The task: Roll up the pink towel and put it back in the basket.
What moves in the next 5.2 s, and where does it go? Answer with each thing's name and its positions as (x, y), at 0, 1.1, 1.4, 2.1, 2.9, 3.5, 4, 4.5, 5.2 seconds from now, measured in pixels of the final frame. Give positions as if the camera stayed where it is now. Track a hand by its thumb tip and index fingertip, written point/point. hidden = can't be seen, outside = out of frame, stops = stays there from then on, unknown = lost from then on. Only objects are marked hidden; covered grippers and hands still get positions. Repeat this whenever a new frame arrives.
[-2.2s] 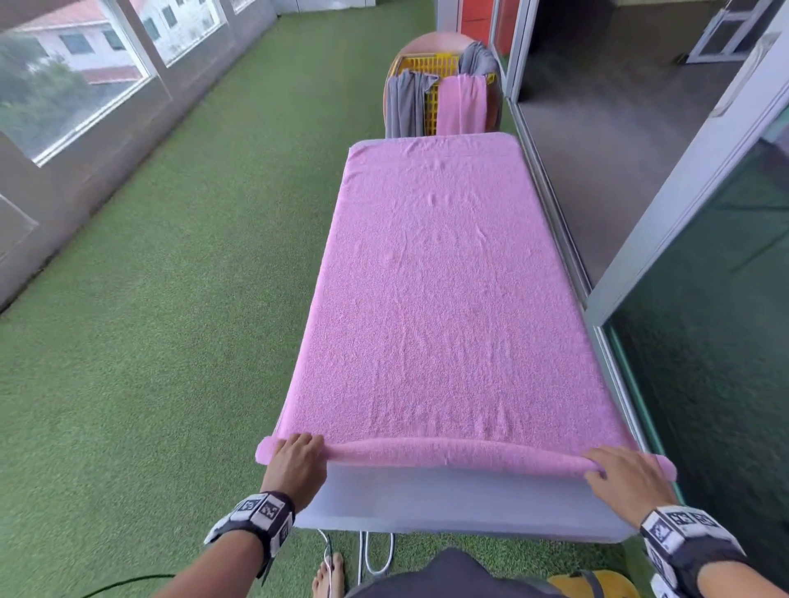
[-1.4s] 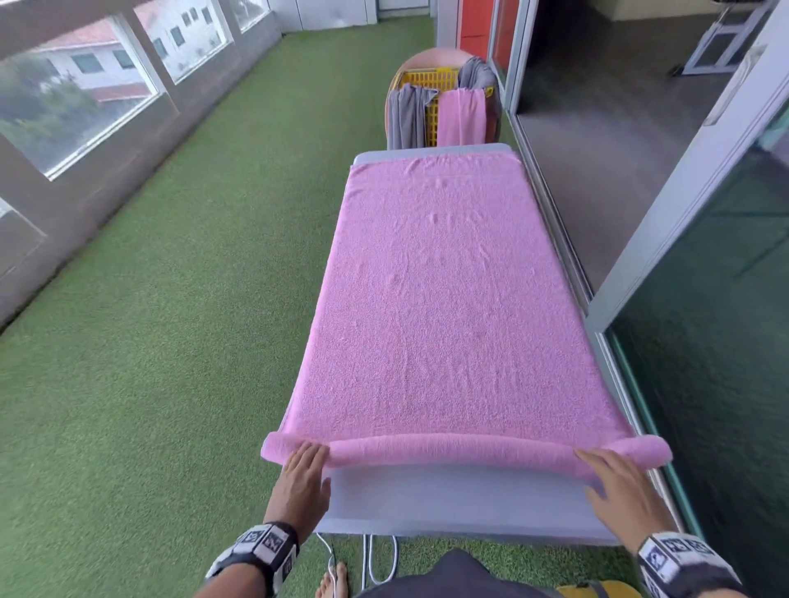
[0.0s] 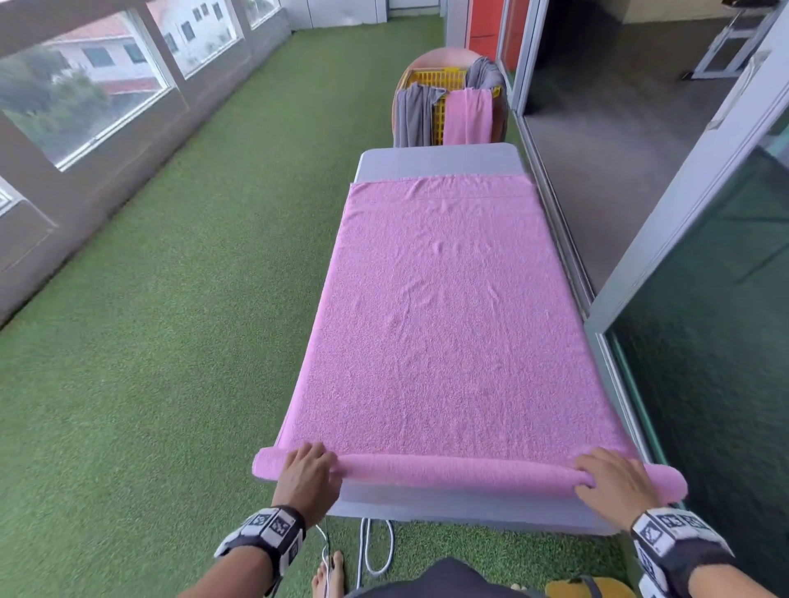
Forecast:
pink towel: (451, 333) (453, 347) (454, 337) (452, 348) (450, 352) (449, 341) (449, 330) (451, 345) (453, 343)
left hand: (333, 473)/(335, 478) (335, 514)/(339, 478) (346, 459)/(338, 429) (337, 445)/(337, 432) (336, 462)/(336, 466) (323, 449)/(339, 447) (339, 440)/(344, 432) (319, 462)/(340, 454) (332, 473)/(348, 442)
right hand: (578, 477)/(566, 467) (582, 504)/(566, 471) (569, 475)/(569, 436) (580, 461)/(567, 442) (583, 493)/(566, 481) (576, 472)/(558, 449) (567, 473)/(559, 443) (578, 480)/(558, 453) (565, 495)/(557, 447)

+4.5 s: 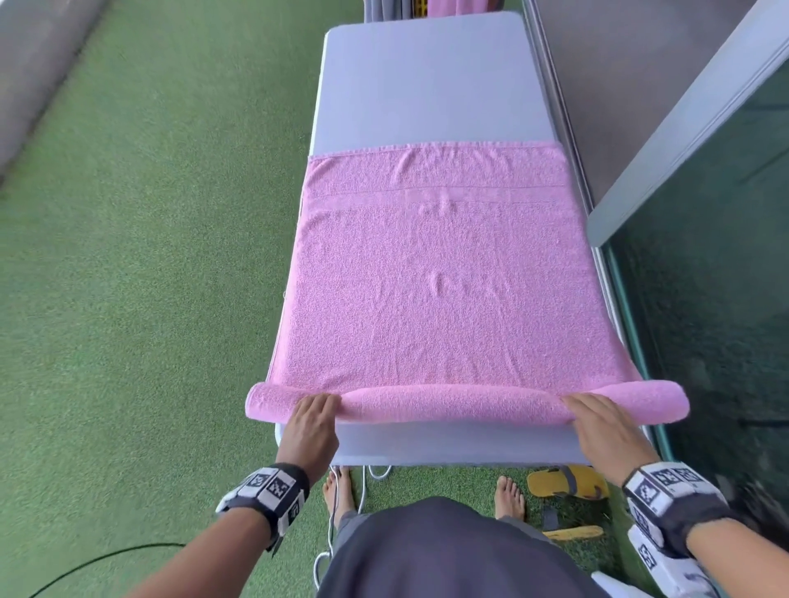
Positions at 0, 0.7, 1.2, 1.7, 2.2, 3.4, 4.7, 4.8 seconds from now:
pink towel: (450, 290) (452, 286) (455, 312) (455, 305) (454, 301) (459, 313) (461, 341) (460, 341)
left hand: (316, 423)/(338, 412) (331, 430)/(345, 398) (323, 438)/(345, 429) (333, 406)/(346, 399) (346, 426)/(350, 396) (360, 397)/(349, 360) (348, 368)/(345, 351) (363, 395)/(349, 358)
right hand: (581, 422)/(561, 395) (565, 434)/(560, 388) (575, 472)/(561, 432) (573, 403)/(571, 398) (569, 417)/(557, 381) (544, 402)/(554, 360) (559, 380)/(556, 346) (552, 399)/(562, 354)

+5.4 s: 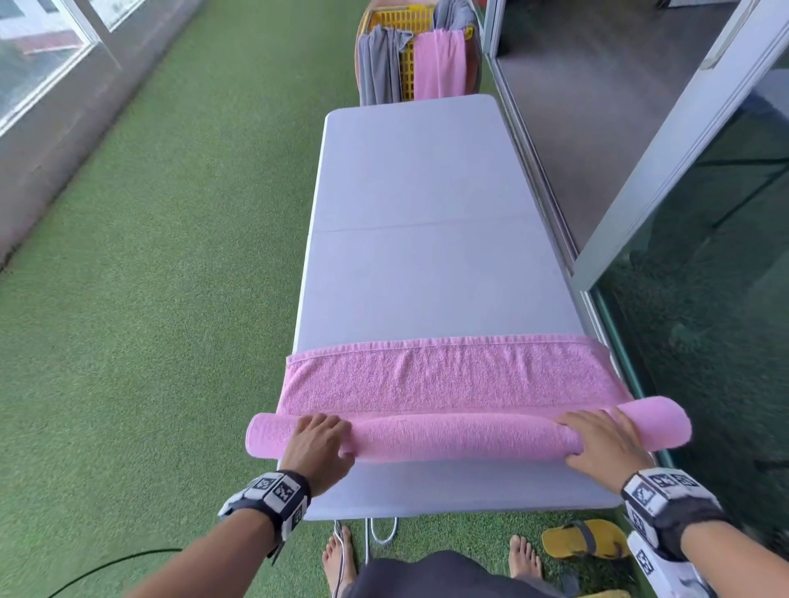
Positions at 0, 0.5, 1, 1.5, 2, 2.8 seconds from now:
pink towel: (462, 407) (460, 411) (459, 393) (449, 369) (447, 426) (454, 432)
left hand: (350, 452)/(349, 436) (353, 437)/(348, 415) (349, 401)/(346, 378) (344, 401)/(334, 381) (438, 451)/(417, 465) (448, 534)/(442, 509)
right hand: (564, 452)/(550, 415) (552, 430)/(540, 402) (545, 392)/(533, 366) (531, 393)/(546, 368) (463, 446)/(484, 445) (427, 472)/(470, 396)

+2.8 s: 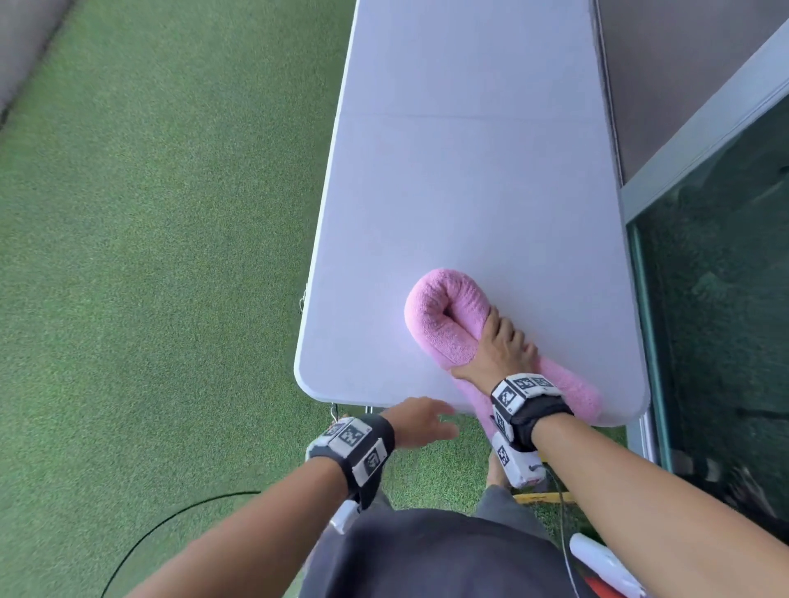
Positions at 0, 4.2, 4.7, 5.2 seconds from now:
pink towel: (475, 343) outside outside outside
right hand: (443, 376)/(496, 311) outside outside outside

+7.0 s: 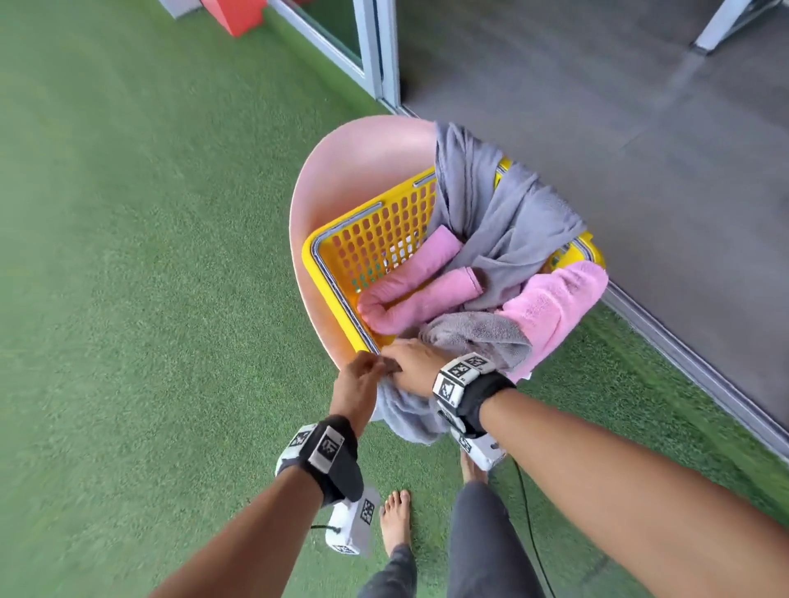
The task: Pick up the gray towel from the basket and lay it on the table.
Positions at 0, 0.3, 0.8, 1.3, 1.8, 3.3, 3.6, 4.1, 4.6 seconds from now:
gray towel: (450, 351) (405, 375) outside hidden hidden outside outside outside outside
left hand: (388, 366)/(390, 370) (346, 259)/(335, 275) unknown
right hand: (390, 374)/(388, 374) (343, 285)/(367, 270) unknown

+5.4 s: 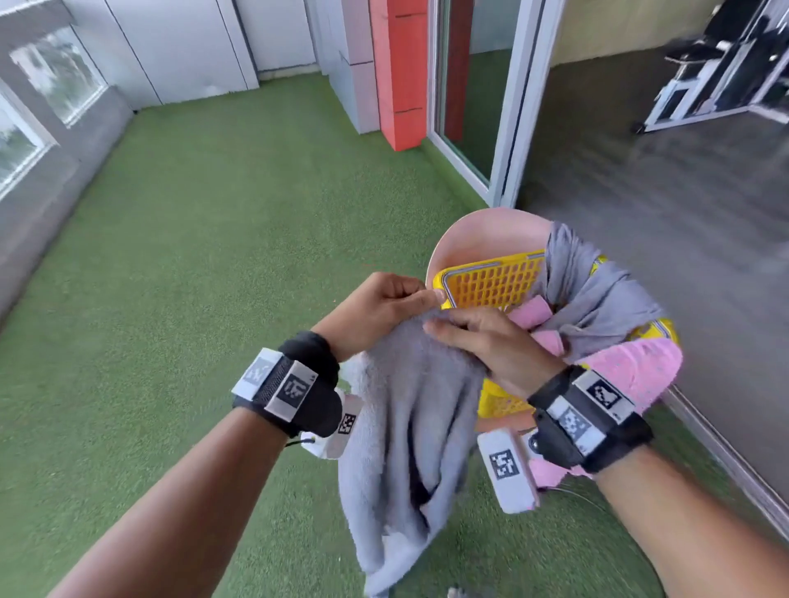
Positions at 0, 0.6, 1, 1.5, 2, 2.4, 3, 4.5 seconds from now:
gray towel: (407, 438) (553, 443) (581, 533) (511, 591) (540, 546) (546, 544) (570, 534) outside
left hand: (447, 291)/(420, 323) (591, 349)/(552, 375) (610, 441)/(565, 441) (611, 497)/(617, 500) (568, 470)/(559, 482) (590, 457)/(548, 473) (601, 430)/(547, 444) (777, 551)/(728, 544)
right hand: (426, 331)/(415, 339) (625, 348)/(617, 353) (692, 429)/(664, 426) (615, 482)/(603, 457) (760, 453)/(740, 417) (684, 429)/(680, 465) outside/(781, 440) outside

